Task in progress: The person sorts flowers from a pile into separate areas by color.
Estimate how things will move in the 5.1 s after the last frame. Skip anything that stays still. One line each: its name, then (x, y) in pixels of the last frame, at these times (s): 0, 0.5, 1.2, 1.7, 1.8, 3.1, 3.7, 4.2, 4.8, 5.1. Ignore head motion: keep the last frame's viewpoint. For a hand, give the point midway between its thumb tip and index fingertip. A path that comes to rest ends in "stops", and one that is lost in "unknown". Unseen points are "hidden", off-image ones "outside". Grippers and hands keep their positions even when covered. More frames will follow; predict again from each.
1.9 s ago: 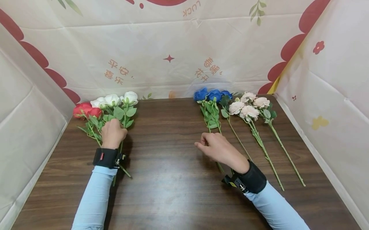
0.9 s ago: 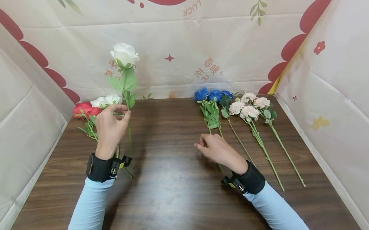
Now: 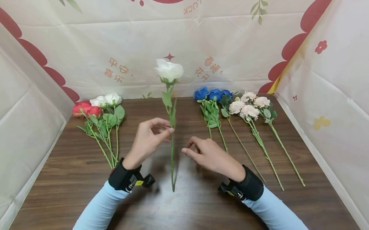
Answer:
white rose: (171, 110) (177, 114) (178, 109) (189, 112) (189, 114) (190, 118) stops
left hand: (177, 128) (184, 132) (180, 126) (179, 127) (179, 127) (181, 130) (181, 131) (177, 128) (138, 120) (125, 131)
right hand: (191, 150) (187, 158) (188, 153) (197, 140) (198, 141) (201, 143) (201, 141) (201, 135) (199, 138) (199, 139)

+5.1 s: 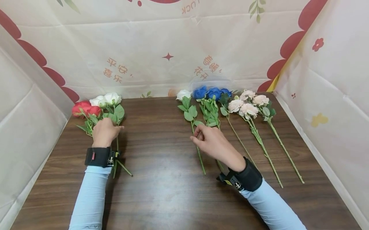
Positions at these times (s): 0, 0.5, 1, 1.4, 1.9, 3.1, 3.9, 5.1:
white rose: (116, 118) (116, 118) (117, 110) (110, 94) (118, 89) (160, 107) (171, 113) (172, 117)
left hand: (125, 130) (122, 134) (126, 122) (125, 109) (137, 110) (174, 123) (156, 118) (148, 121)
right hand: (198, 138) (197, 139) (197, 140) (197, 141) (196, 141) (181, 157) (187, 146) (192, 137)

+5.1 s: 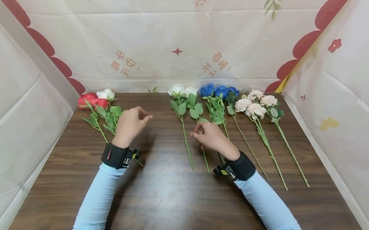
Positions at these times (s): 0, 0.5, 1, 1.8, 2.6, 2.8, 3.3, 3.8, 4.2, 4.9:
white rose: (114, 114) (114, 114) (115, 113) (124, 96) (148, 97) (160, 102) (176, 109) (174, 109) (166, 108) (164, 115)
left hand: (154, 117) (128, 124) (122, 127) (131, 109) (157, 110) (169, 114) (183, 123) (166, 125) (144, 115) (143, 114)
right hand: (198, 135) (197, 136) (195, 138) (194, 139) (192, 140) (185, 142) (182, 152) (182, 147) (177, 140) (175, 140)

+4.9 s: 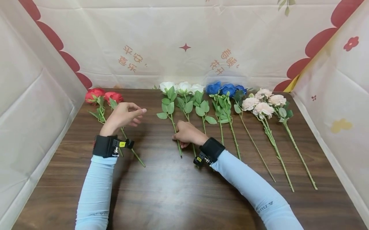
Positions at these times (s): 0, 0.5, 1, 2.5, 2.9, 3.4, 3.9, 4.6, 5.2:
red rose: (114, 102) (114, 102) (114, 102) (122, 121) (123, 114) (146, 118) (178, 128) (182, 128) (182, 125)
left hand: (150, 111) (152, 112) (158, 114) (126, 118) (127, 105) (152, 106) (185, 116) (189, 118) (185, 115)
right hand: (181, 138) (182, 132) (198, 133) (204, 134) (205, 133) (202, 135) (188, 145) (187, 155) (185, 149)

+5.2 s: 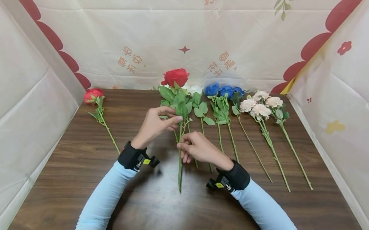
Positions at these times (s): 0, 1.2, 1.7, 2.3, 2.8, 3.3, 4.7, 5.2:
red rose: (181, 125) (157, 115) (157, 114) (158, 117) stops
red rose: (102, 118) (102, 118) (102, 118) (102, 118) (102, 118) (102, 118) (109, 96) (138, 96)
left hand: (184, 115) (149, 105) (149, 105) (155, 106) (158, 107) (117, 116) (114, 105) (139, 105)
right hand: (184, 149) (165, 127) (166, 127) (171, 127) (198, 130) (199, 133) stops

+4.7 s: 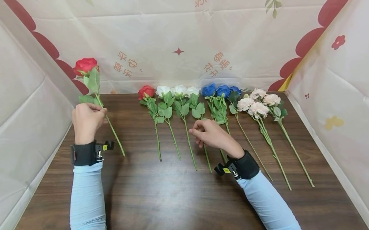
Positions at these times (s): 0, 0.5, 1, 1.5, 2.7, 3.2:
red rose: (99, 100) (124, 99) (163, 107) (169, 107) (162, 112) (127, 117)
left hand: (110, 110) (135, 109) (172, 118) (181, 121) (120, 106) (114, 101)
right hand: (197, 134) (196, 135) (184, 144) (179, 150) (172, 144) (145, 140)

